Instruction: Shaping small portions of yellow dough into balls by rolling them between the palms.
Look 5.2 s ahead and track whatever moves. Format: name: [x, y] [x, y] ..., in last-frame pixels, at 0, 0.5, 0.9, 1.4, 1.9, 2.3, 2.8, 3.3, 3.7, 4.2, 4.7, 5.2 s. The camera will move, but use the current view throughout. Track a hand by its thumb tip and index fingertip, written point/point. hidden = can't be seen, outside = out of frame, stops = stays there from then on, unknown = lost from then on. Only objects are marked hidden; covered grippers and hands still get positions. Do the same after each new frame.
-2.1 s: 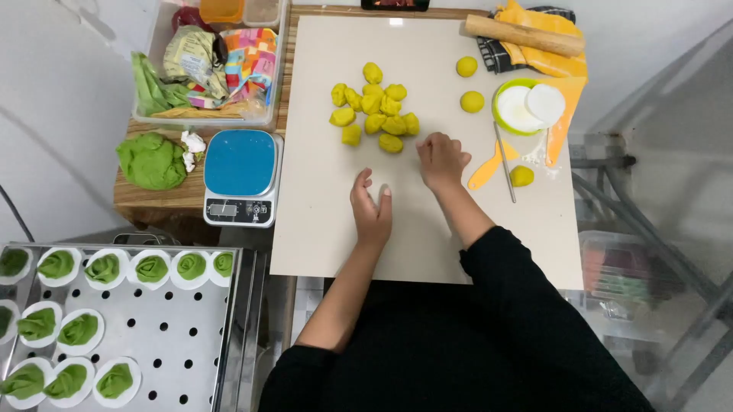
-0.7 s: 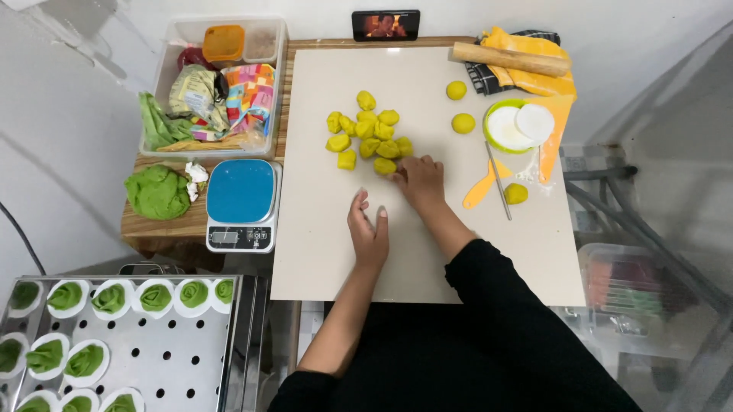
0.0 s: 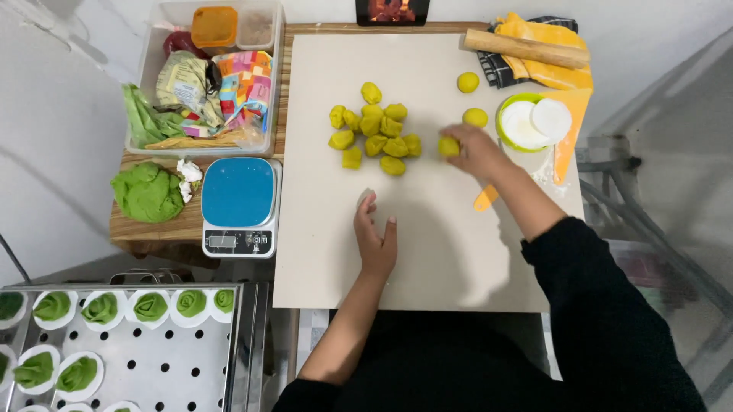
smooth yellow dough ball: [449, 147] [430, 80] [434, 89] stops
yellow dough portion: [412, 144] [412, 144] [411, 162] [423, 230] hidden hidden hidden hidden hidden hidden hidden hidden
lumpy yellow dough portion: [395, 148] [395, 148] [395, 148] [395, 148] [395, 148] [395, 148] [395, 148] [395, 148] [416, 154] stops
left hand: [389, 217]/[369, 196] [389, 211]/[371, 189] [390, 215]/[372, 195] [390, 223]/[377, 205] [390, 222]/[378, 203] [387, 222]/[375, 203] [392, 225]/[387, 210] stops
right hand: [449, 158]/[442, 133] [427, 89]/[425, 65] [404, 168]/[408, 150] [424, 240]/[419, 230] [405, 219]/[415, 219] [396, 187]/[407, 177] [440, 223]/[436, 243] [417, 226]/[417, 194] [410, 186]/[418, 153] [428, 255]/[426, 227] [410, 179]/[437, 143] [415, 273]/[415, 254]

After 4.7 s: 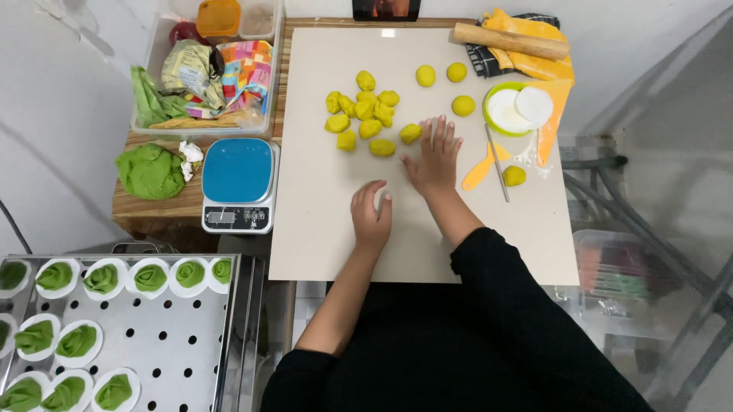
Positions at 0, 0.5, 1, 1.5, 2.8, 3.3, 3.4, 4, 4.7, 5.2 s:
yellow dough portion: hidden hidden hidden [419, 191] [411, 204] [414, 217] [411, 215] [416, 231] [415, 219] [410, 223]
left hand: [385, 192]/[385, 183] [386, 196]/[385, 185] [389, 191]/[388, 179] [385, 194]/[385, 183] [419, 215]/[402, 215] [417, 216]/[408, 232] [414, 212]/[406, 232] [412, 202]/[406, 225] [402, 196]/[411, 199] [380, 197]/[404, 211]
right hand: [403, 156]/[428, 121] [407, 245]/[407, 228] [412, 179]/[412, 156] [434, 169]/[454, 158] [425, 195]/[412, 196] [421, 204]/[422, 206] [425, 205]/[418, 219] [409, 235]/[413, 237] [417, 226]/[419, 222] [420, 243]/[424, 218]

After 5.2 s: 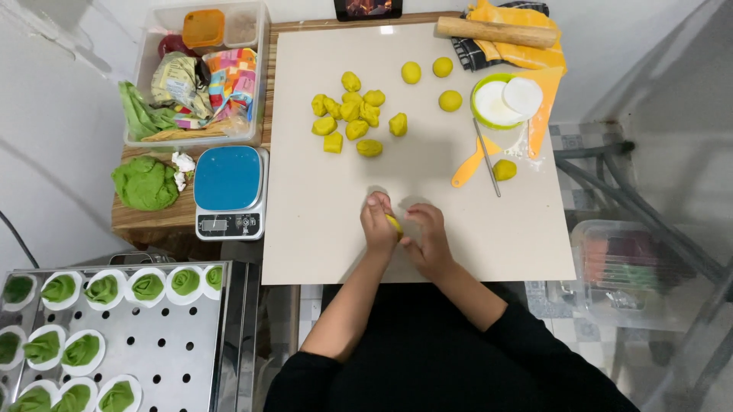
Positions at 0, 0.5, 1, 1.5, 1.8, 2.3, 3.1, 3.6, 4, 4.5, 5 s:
yellow dough portion: [394, 223] [442, 210] hidden hidden hidden hidden hidden hidden hidden [409, 188] hidden
left hand: [364, 198]/[390, 210] [343, 203]/[362, 181] [332, 198]/[317, 183] [340, 200]/[321, 183] [342, 202]/[325, 183] [350, 202]/[328, 183] [355, 198]/[333, 179] [355, 204]/[331, 186] [354, 200]/[331, 182] [351, 204]/[331, 185] [357, 201]/[338, 181]
right hand: [402, 243]/[407, 217] [421, 211]/[436, 215] [399, 225]/[396, 212] [372, 165]/[390, 129] [398, 189]/[392, 186] [397, 186]/[408, 186] [386, 175]/[393, 143] [393, 220]/[393, 196] [394, 201]/[391, 177] [427, 159]/[418, 145] [378, 195]/[394, 179]

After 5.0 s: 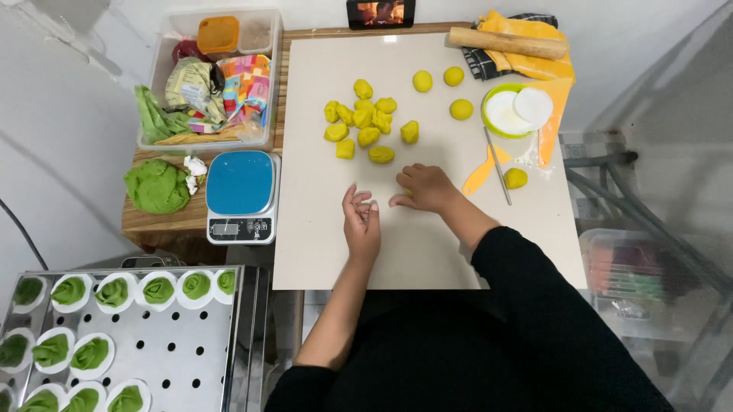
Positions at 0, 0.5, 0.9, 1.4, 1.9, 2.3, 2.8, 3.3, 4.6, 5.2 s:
yellow dough portion: hidden hidden hidden hidden hidden hidden [412, 199] hidden [444, 209] [424, 223]
left hand: [372, 208]/[353, 187] [373, 207]/[356, 187] [373, 205]/[355, 186] [371, 207]/[353, 188] [374, 203]/[355, 183] [370, 206]/[353, 187] [372, 207]/[355, 188] [376, 204]/[360, 184] [380, 211]/[372, 195] [425, 231]/[431, 222]
right hand: [391, 201]/[407, 186] [418, 233]/[429, 214] [399, 165]/[415, 138] [409, 168]/[422, 174] [391, 205]/[415, 193] [393, 173]/[412, 169] [400, 199]/[404, 178] [424, 205]/[434, 199] [434, 201]/[430, 213] [438, 221]/[417, 214]

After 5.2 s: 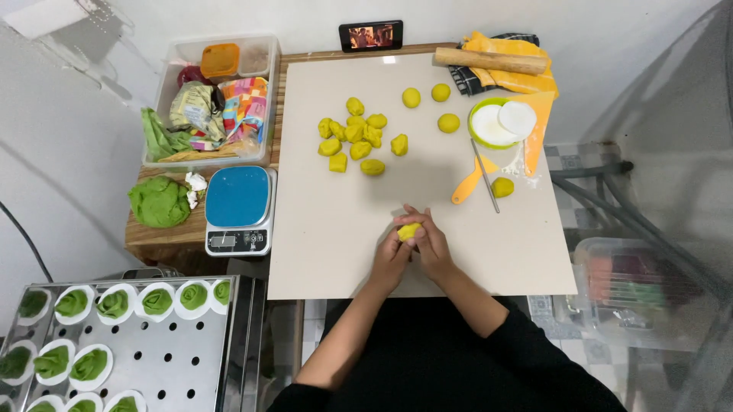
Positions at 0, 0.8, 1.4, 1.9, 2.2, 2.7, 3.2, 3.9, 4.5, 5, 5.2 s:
yellow dough portion: [409, 231] [422, 240] [413, 252] [405, 237] [400, 241] [405, 244] [413, 236] [404, 221] [397, 210] [419, 213] hidden
left hand: [411, 239]/[417, 231] [406, 234]/[408, 235] [409, 227]/[407, 231] [384, 214]/[393, 216] [394, 217]/[391, 227] [395, 220]/[408, 242] [402, 229]/[406, 218] [359, 228]/[350, 201] [347, 223]/[345, 205] [351, 219]/[353, 204] [351, 218]/[354, 205]
right hand: [419, 228]/[402, 222] [415, 248]/[427, 239] [400, 264]/[420, 252] [411, 246]/[415, 247] [402, 250]/[412, 250] [406, 251]/[421, 257] [421, 219]/[413, 213] [374, 199]/[392, 183] [385, 213]/[393, 204] [410, 210]/[412, 206] [400, 229]/[407, 212]

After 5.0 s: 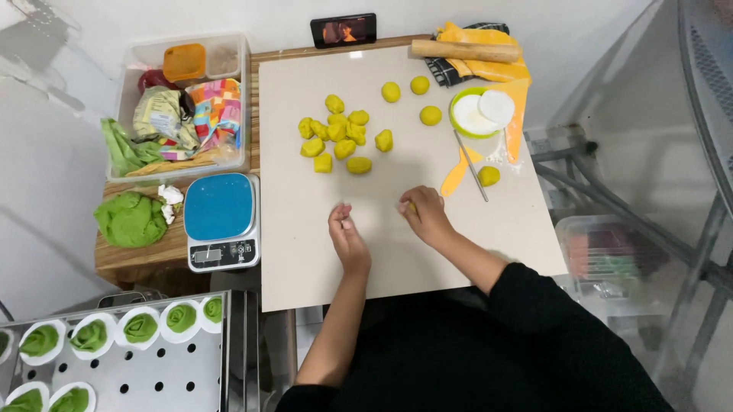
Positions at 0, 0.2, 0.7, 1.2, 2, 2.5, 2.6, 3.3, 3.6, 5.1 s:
yellow dough portion: [410, 208] hidden hidden hidden hidden hidden hidden hidden [420, 225] hidden
left hand: [344, 221]/[344, 205] [344, 220]/[345, 206] [340, 214]/[350, 205] [341, 214]/[344, 200] [347, 216]/[348, 203] [351, 213]/[350, 202] [353, 214]/[352, 202] [357, 217]/[352, 207] [357, 218]/[352, 207] [363, 209]/[360, 200]
right hand: [401, 207]/[403, 202] [393, 226]/[398, 209] [377, 234]/[394, 206] [349, 193]/[366, 148] [399, 238]/[390, 222] [400, 221]/[392, 197] [394, 197]/[390, 175] [407, 227]/[394, 212] [430, 215]/[416, 196] [396, 196]/[400, 195]

